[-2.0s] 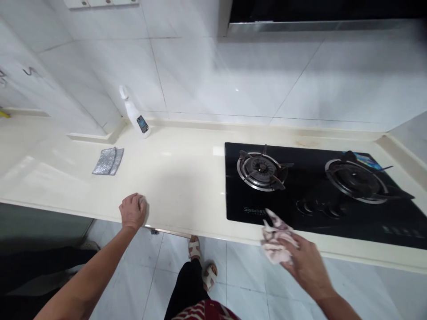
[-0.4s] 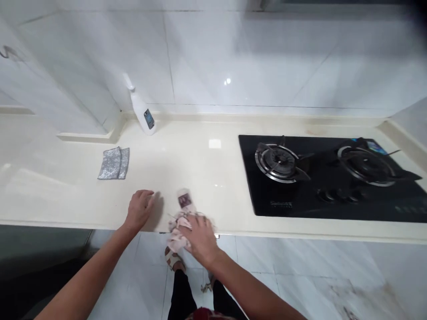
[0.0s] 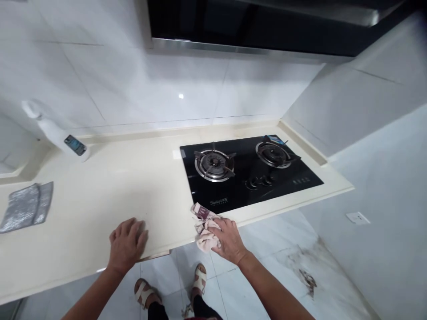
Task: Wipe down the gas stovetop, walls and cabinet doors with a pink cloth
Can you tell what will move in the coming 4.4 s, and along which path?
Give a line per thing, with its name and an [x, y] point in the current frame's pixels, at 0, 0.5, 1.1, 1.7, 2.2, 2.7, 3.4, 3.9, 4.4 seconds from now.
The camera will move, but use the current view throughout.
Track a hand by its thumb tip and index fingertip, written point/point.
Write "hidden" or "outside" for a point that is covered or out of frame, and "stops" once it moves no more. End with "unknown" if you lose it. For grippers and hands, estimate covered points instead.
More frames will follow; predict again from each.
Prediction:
pink cloth: [206, 228] [277, 208] [274, 199] [160, 257] [192, 204] [173, 203] [179, 242] [274, 205] [194, 225]
right hand: [212, 247]/[207, 230] [274, 213]/[279, 207] [269, 200]/[285, 199] [161, 257]/[160, 249] [209, 174]/[183, 176] [177, 201]/[179, 185] [190, 255]/[183, 241] [269, 209]/[273, 202] [190, 236]/[196, 224]

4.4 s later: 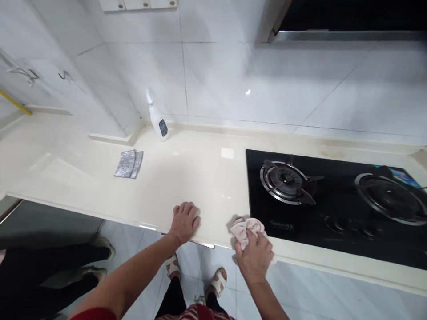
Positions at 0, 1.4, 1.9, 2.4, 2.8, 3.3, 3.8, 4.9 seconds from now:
pink cloth: [246, 230] [206, 239] [286, 272] [239, 221] [232, 178] [159, 185] [221, 207] [186, 208]
left hand: [197, 217]/[198, 211] [120, 195]/[123, 194] [122, 194]/[122, 193] [121, 194]/[121, 192] [120, 196]/[120, 193] [120, 196]/[121, 194] [174, 223]/[179, 214] [184, 245]/[186, 221]
right hand: [239, 239]/[247, 231] [201, 249]/[198, 250] [286, 277]/[303, 271] [235, 223]/[243, 211] [225, 175]/[232, 168] [148, 193]/[150, 179] [216, 209]/[220, 198] [185, 221]/[189, 205]

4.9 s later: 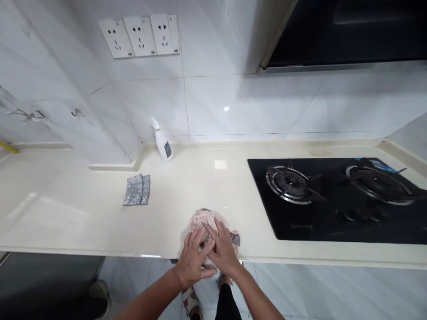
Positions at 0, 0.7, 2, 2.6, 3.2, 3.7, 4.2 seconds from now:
pink cloth: [209, 227] [168, 239] [231, 183] [284, 247] [312, 223] [311, 217] [383, 234]
left hand: [216, 269]/[213, 241] [177, 241]/[177, 233] [242, 192]/[239, 183] [281, 252]/[286, 245] [301, 233]/[300, 206] [247, 224]/[250, 215] unknown
right hand: [211, 242]/[210, 223] [254, 240]/[252, 229] [269, 243]/[262, 240] [346, 252]/[330, 254] [326, 242]/[317, 229] [297, 217]/[297, 205] [374, 231]/[368, 222]

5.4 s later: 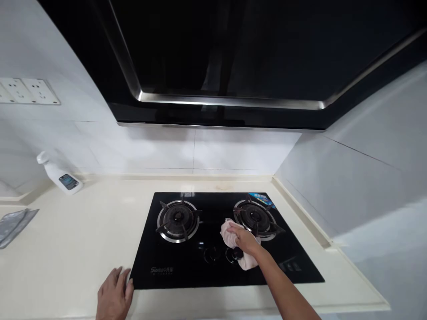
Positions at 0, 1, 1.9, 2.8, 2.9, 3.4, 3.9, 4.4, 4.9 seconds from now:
pink cloth: [236, 242] [187, 266] [270, 271] [232, 295] [270, 292] [309, 294] [284, 285] [217, 286] outside
left hand: [129, 280]/[129, 270] [129, 281]/[129, 272] [129, 277]/[129, 269] [178, 276]/[180, 263] [179, 276]/[180, 262] [179, 277]/[180, 263] [180, 278]/[181, 264] [181, 282]/[182, 265] outside/[157, 307]
right hand: [238, 240]/[227, 230] [172, 299]/[168, 288] [271, 278]/[268, 264] [235, 312]/[231, 289] [273, 302]/[270, 284] [303, 299]/[316, 293] [287, 290]/[284, 271] [212, 303]/[216, 284] outside/[158, 306]

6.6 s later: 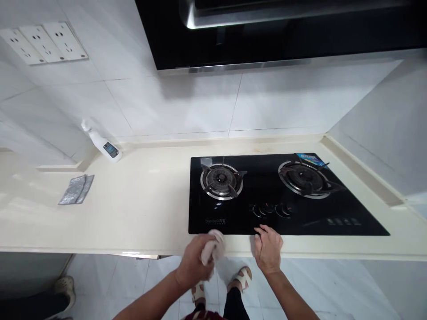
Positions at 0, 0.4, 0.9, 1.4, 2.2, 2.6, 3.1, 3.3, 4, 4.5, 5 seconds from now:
pink cloth: [213, 246] [243, 252] [173, 249] [174, 235] [142, 213] [165, 242] [229, 236] [224, 213] [241, 220] [346, 225] [282, 201]
left hand: [211, 261]/[217, 243] [250, 266]/[253, 254] [172, 260]/[173, 245] [161, 229]/[157, 219] [142, 214]/[141, 205] [163, 249]/[162, 240] [222, 241]/[224, 233] [226, 231]/[226, 218] [215, 233]/[223, 225] [242, 229]/[248, 224] [244, 230]/[249, 225]
right hand: [257, 236]/[254, 230] [261, 236]/[258, 231] [257, 237]/[256, 233] [256, 237]/[256, 233] [257, 241]/[256, 235] [256, 238]/[256, 235] [267, 237]/[265, 234] [270, 244]/[268, 239] [232, 235]/[232, 221] [345, 224]/[348, 217] [282, 213]/[273, 207]

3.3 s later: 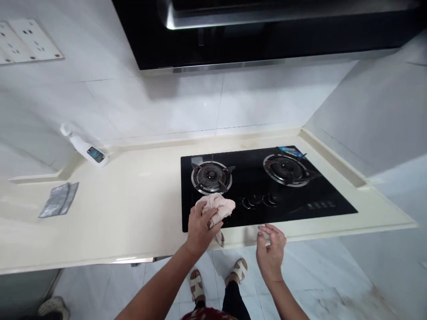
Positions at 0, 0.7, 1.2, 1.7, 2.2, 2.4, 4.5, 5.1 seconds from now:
pink cloth: [216, 210] [233, 215] [324, 210] [269, 193] [263, 183] [263, 180] [378, 197] [288, 233]
left hand: [219, 227]/[218, 214] [208, 230]/[216, 221] [234, 223]/[239, 218] stops
right hand: [260, 234]/[258, 229] [225, 230]/[224, 217] [323, 209]/[325, 202] [269, 205]/[261, 199] [264, 192]/[253, 183] [270, 190]/[259, 184] [367, 197]/[371, 191] [295, 237]/[290, 224]

